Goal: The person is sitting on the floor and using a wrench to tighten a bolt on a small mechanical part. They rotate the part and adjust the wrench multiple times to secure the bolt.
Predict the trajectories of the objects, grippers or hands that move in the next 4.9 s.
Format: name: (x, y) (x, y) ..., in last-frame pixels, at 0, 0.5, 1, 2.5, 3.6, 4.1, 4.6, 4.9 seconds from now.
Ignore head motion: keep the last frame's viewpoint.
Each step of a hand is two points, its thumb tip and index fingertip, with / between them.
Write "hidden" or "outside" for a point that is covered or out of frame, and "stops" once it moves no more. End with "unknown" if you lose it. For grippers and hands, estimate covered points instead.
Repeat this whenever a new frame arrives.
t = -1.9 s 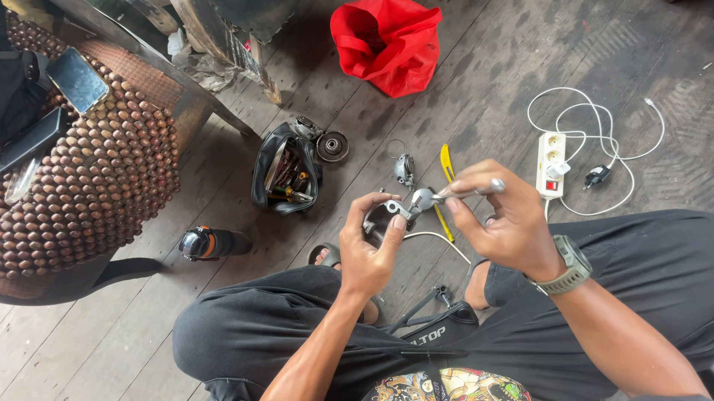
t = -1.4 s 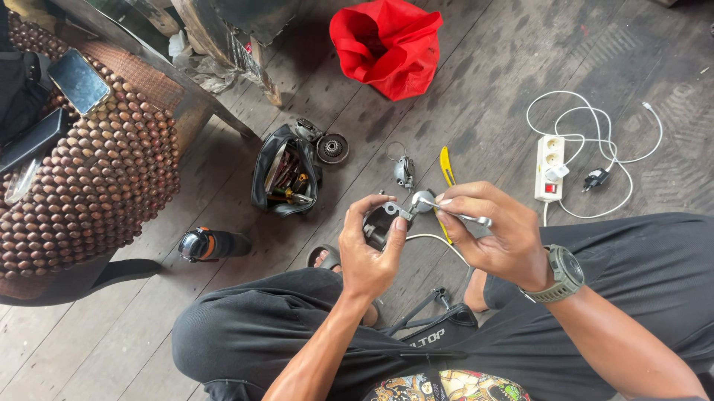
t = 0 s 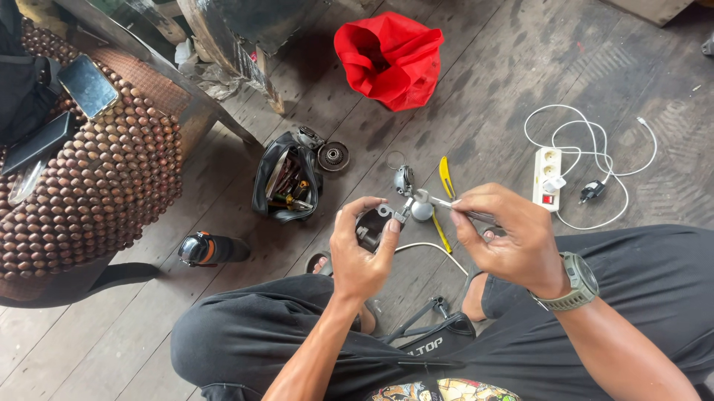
small metal mechanical part: (378, 223) (382, 226) (390, 231) (393, 232) (388, 232) (401, 240) (378, 227) (382, 231)
small silver wrench: (457, 208) (455, 219) (445, 217) (445, 214) (441, 217) (448, 206) (457, 216) (455, 221)
left hand: (395, 223)/(376, 201) (402, 223)/(381, 200) (406, 232)/(398, 209) (407, 230)/(401, 207) (404, 225)/(389, 204) (404, 233)/(403, 217) (396, 227)/(376, 205) (402, 229)/(384, 207)
right hand: (450, 212)/(453, 209) (445, 217)/(448, 214) (436, 217)/(431, 211) (436, 212)/(432, 210) (446, 221)/(444, 223) (443, 205)/(439, 202) (451, 219)/(452, 218) (448, 222)/(446, 221)

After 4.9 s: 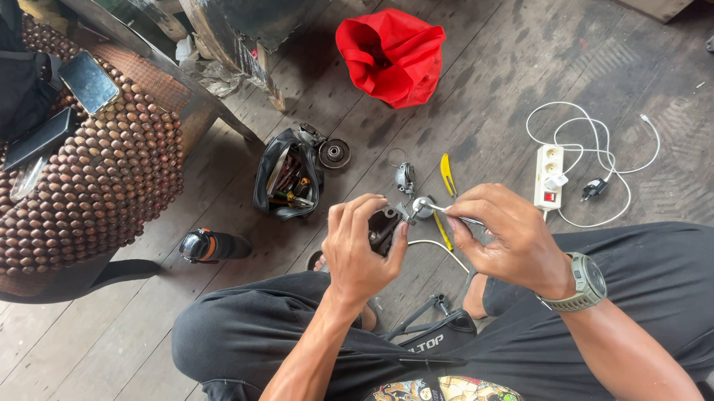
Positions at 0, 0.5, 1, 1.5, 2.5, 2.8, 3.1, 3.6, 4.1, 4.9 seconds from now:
small metal mechanical part: (384, 226) (402, 236) (386, 225) (391, 227) (386, 222) (384, 221) (388, 223) (385, 223) (390, 223) (390, 226)
small silver wrench: (457, 216) (448, 210) (473, 207) (461, 217) (465, 194) (453, 205) (454, 211) (451, 206) (456, 194) (453, 210)
left hand: (404, 225)/(385, 202) (406, 230)/(408, 213) (416, 233)/(385, 202) (412, 231)/(391, 202) (413, 231)/(386, 201) (410, 221)/(381, 193) (409, 223)/(386, 194) (413, 226)/(384, 196) (416, 231)/(394, 199) (416, 226)/(391, 197)
right hand: (450, 217)/(448, 215) (441, 211)/(436, 206) (458, 209)/(462, 205) (456, 219)/(458, 208) (460, 196)/(458, 193) (455, 209)/(455, 210) (452, 212)/(450, 215) (446, 208)/(445, 205) (456, 197)/(454, 196) (447, 211)/(448, 207)

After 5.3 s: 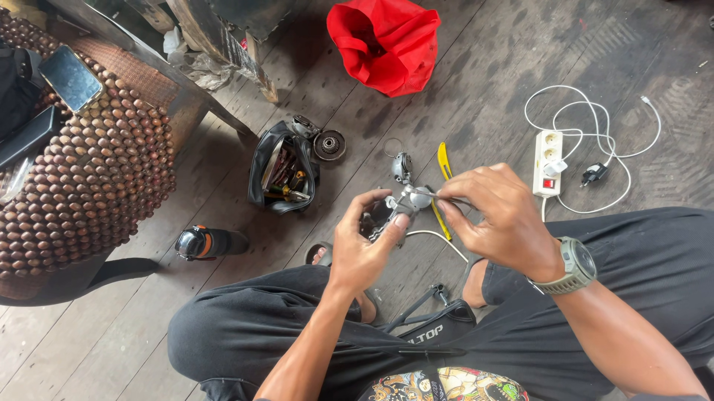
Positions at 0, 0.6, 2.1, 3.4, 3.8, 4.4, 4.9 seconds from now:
small metal mechanical part: (383, 217) (386, 218) (400, 235) (392, 223) (405, 235) (405, 233) (394, 221)
small silver wrench: (446, 197) (465, 190) (441, 198) (444, 205) (441, 196) (435, 181) (448, 201)
left hand: (404, 219)/(387, 192) (406, 223)/(392, 196) (411, 230)/(408, 208) (400, 214)/(393, 196) (408, 225)/(420, 207) (429, 239)/(423, 214) (405, 217)/(400, 202)
right hand: (438, 199)/(438, 198) (451, 190)/(451, 187) (438, 201)/(429, 198) (430, 206)/(430, 198) (435, 199)/(426, 193) (434, 205)/(447, 175) (426, 199)/(424, 192)

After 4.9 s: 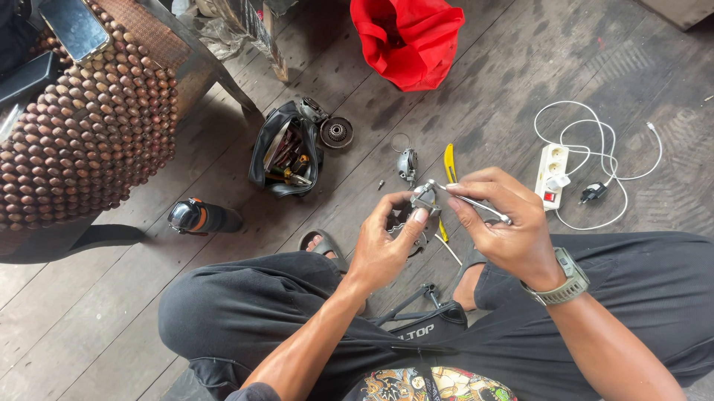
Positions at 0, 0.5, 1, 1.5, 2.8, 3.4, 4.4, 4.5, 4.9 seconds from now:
small metal mechanical part: (411, 216) (412, 228) (419, 232) (408, 221) (416, 224) (404, 216) (413, 229) stops
small silver wrench: (473, 202) (454, 197) (452, 170) (466, 207) (469, 186) (470, 205) (450, 192) (451, 189) (449, 174)
left hand: (424, 213)/(418, 197) (428, 222)/(429, 204) (444, 242)/(439, 218) (429, 217)/(421, 199) (438, 232)/(429, 209) (419, 209)/(410, 192) (437, 235)/(434, 211) (436, 235)/(432, 212) (437, 235)/(428, 210)
right hand: (449, 198)/(449, 190) (456, 202)/(442, 191) (459, 200)/(447, 185) (451, 207)/(456, 195) (456, 203)/(479, 170) (451, 201)/(449, 194) (457, 204)/(446, 200) (458, 204)/(441, 200) (454, 207)/(452, 190)

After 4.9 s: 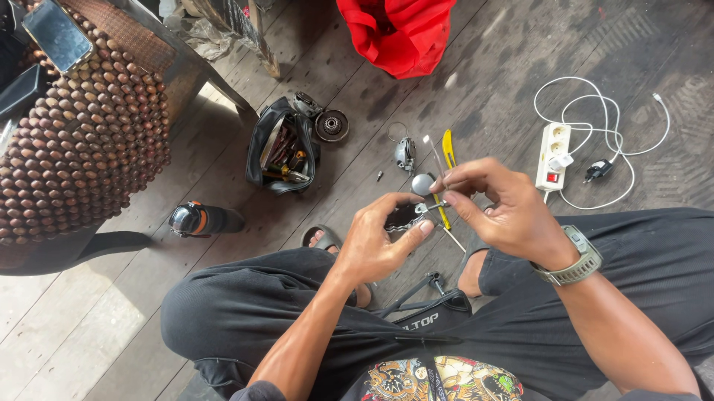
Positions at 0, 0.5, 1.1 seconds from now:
small metal mechanical part: (405, 216) (400, 214) (355, 189)
small silver wrench: (438, 163) (436, 208) (444, 152)
left hand: (430, 225)/(421, 200) (422, 215)/(413, 192) (361, 175)/(354, 158)
right hand: (446, 196)/(443, 179) (439, 208)/(432, 197) (412, 165)/(423, 159)

